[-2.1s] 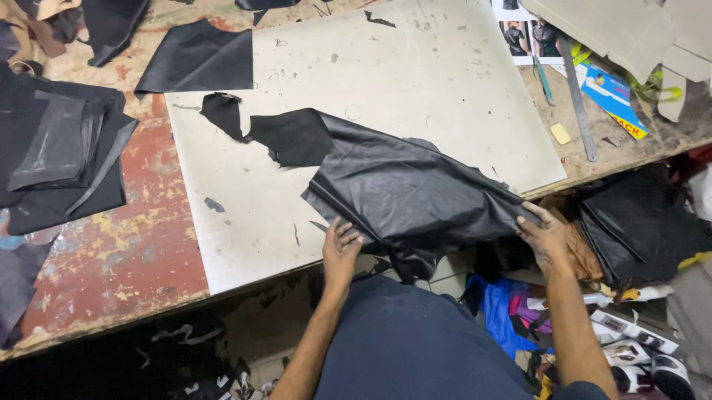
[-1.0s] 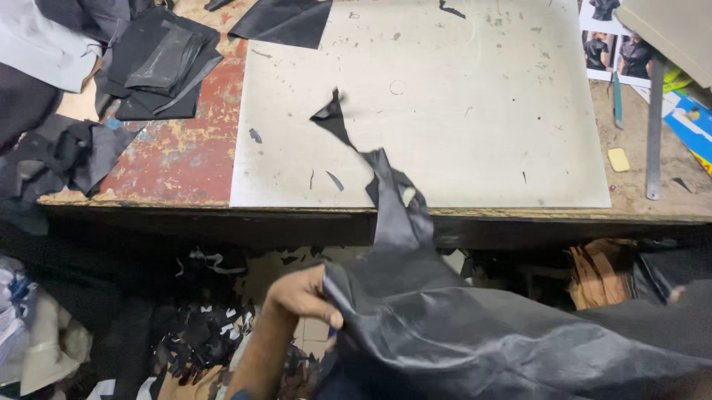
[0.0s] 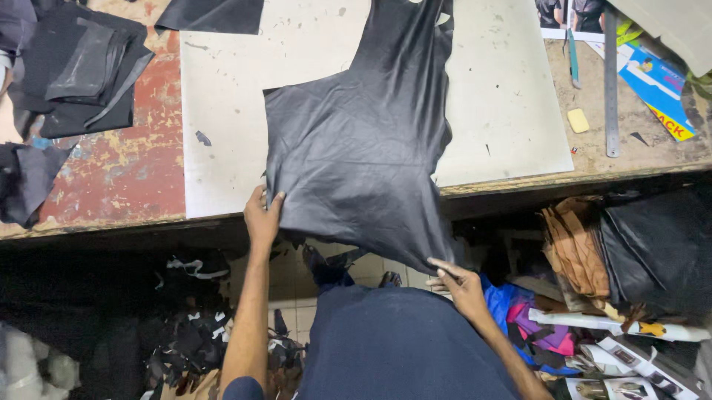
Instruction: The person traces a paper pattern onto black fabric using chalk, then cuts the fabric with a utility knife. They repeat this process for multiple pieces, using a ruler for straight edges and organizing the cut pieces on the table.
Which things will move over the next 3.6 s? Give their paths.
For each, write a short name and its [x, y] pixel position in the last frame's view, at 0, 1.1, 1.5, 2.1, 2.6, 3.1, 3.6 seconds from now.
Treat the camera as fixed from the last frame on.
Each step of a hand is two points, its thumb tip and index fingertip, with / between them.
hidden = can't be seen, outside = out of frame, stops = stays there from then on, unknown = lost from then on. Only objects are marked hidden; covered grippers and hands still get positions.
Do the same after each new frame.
black leather offcut with a slit and a dangling triangular tail: [373, 150] [386, 150] [386, 150] [387, 159] [386, 158] [392, 160] [392, 160]
left hand: [282, 193]/[270, 183] [325, 250]/[316, 232] [426, 190]/[435, 151] [369, 57]/[361, 47] [368, 49]/[360, 40] [345, 46]/[347, 41] [316, 31]/[322, 26]
right hand: [441, 271]/[432, 260] [432, 260]/[427, 241] [344, 214]/[337, 175] [430, 131]/[447, 106] [383, 141]/[385, 109] [402, 74]/[407, 43] [362, 171]/[356, 139]

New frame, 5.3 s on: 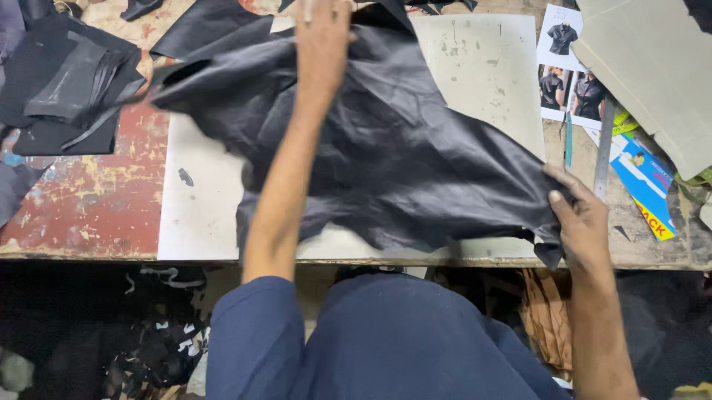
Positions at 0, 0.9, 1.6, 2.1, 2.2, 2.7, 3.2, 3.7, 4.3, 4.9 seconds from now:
black leather hide with a square-cut edge and a tapered strip: [373, 150] [373, 162] [374, 172] [375, 217] [376, 224] [377, 208] [366, 201] stops
right hand: [543, 195]/[547, 165] [494, 266]/[518, 226] [505, 271]/[533, 227] [512, 326]/[534, 282] [509, 331]/[530, 291] [466, 216]/[475, 213] [555, 263]/[584, 243] [377, 268]/[369, 223] [448, 173]/[464, 148] [448, 228]/[457, 210]

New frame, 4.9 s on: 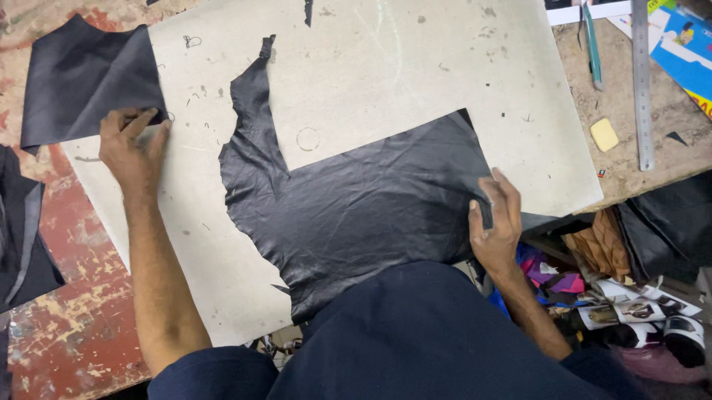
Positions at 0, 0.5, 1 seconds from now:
cut black bodice panel: [91, 80] [92, 83] [415, 152]
left hand: [168, 130]/[153, 114] [161, 107]/[158, 107] [425, 225]/[422, 219]
right hand: [470, 205]/[476, 183] [469, 203]/[484, 176] [438, 234]/[447, 201]

